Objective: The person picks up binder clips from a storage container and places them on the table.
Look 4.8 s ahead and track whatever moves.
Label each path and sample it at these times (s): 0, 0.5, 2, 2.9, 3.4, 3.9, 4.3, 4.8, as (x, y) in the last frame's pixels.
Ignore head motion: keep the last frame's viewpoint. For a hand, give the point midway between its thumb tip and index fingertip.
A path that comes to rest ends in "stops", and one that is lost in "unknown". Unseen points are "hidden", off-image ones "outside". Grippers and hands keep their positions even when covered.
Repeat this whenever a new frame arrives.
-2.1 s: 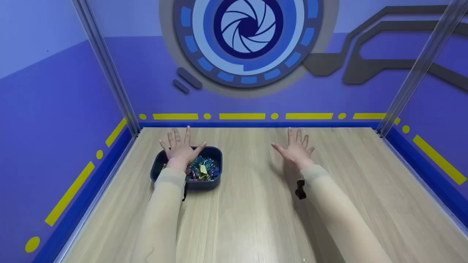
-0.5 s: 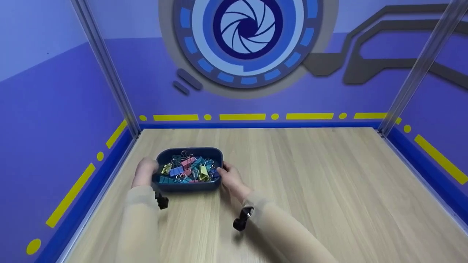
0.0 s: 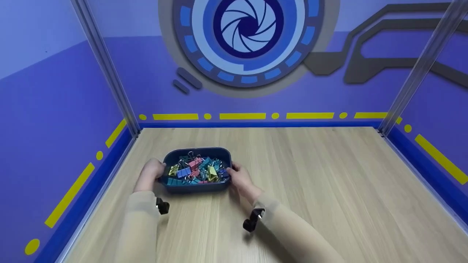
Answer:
dark blue storage container: (196, 171) (218, 173) (248, 176) stops
left hand: (168, 171) (188, 173) (215, 172) stops
right hand: (231, 167) (251, 169) (285, 175) (285, 175) (285, 174) (286, 170) (277, 162) (249, 166)

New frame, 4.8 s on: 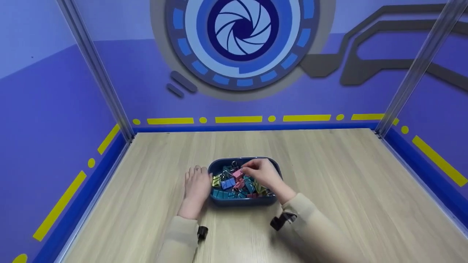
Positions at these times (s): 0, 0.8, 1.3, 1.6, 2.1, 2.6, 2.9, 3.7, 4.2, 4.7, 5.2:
teal binder clip: (220, 195) (220, 195) (220, 195) (220, 194) (220, 190) (230, 181) (242, 176) (286, 155) (292, 161) stops
right hand: (246, 171) (226, 184) (224, 187) (224, 186) (226, 181) (236, 172) (249, 167) (298, 151) (304, 158) stops

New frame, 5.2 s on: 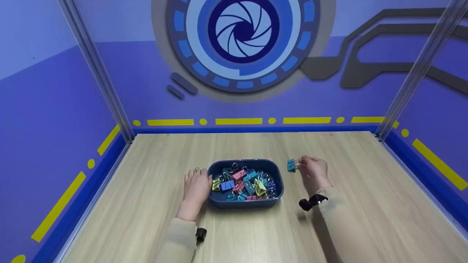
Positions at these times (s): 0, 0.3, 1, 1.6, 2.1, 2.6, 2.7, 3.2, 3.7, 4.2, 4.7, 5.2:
yellow binder clip: (260, 188) (260, 188) (260, 188) (260, 188) (260, 188) (258, 185) (258, 185) (259, 178) (267, 170) (289, 163) (307, 165) (310, 169)
right hand: (304, 160) (307, 154) (278, 156) (263, 175) (260, 181) (264, 179) (265, 178) (269, 173) (279, 166) (300, 161) (318, 163) (319, 167)

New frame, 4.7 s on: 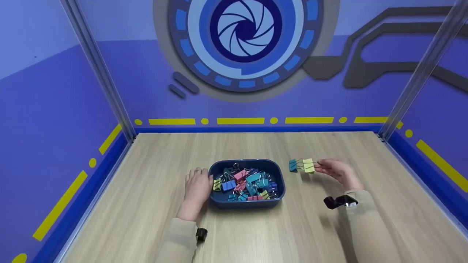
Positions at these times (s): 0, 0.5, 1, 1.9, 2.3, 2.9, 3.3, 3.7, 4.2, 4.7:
right hand: (320, 164) (321, 167) (319, 164) (317, 152) (299, 151) (272, 169) (261, 176) (257, 183) (256, 190) (257, 186)

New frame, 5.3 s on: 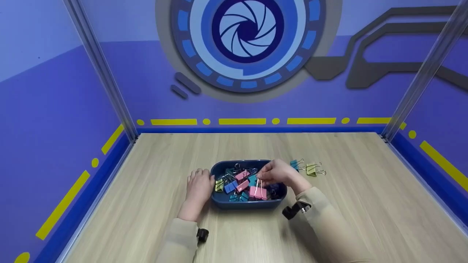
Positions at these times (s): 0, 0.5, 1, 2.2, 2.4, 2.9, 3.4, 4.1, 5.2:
pink binder clip: (258, 193) (257, 186) (274, 171) (330, 165) (333, 168) (334, 171) (331, 172) stops
right hand: (261, 180) (263, 172) (283, 161) (346, 161) (347, 164) (346, 166) (342, 167) (335, 149) (260, 178)

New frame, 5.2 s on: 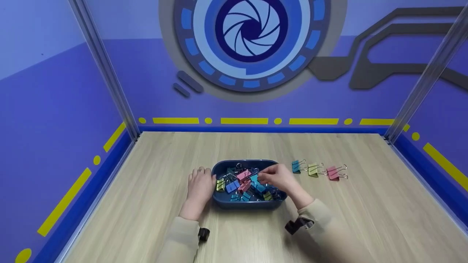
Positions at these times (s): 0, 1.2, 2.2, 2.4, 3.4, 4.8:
teal binder clip: (259, 186) (255, 191) (264, 180) (272, 176) (332, 170) (353, 177)
right hand: (262, 178) (260, 183) (273, 171) (281, 168) (347, 166) (365, 175)

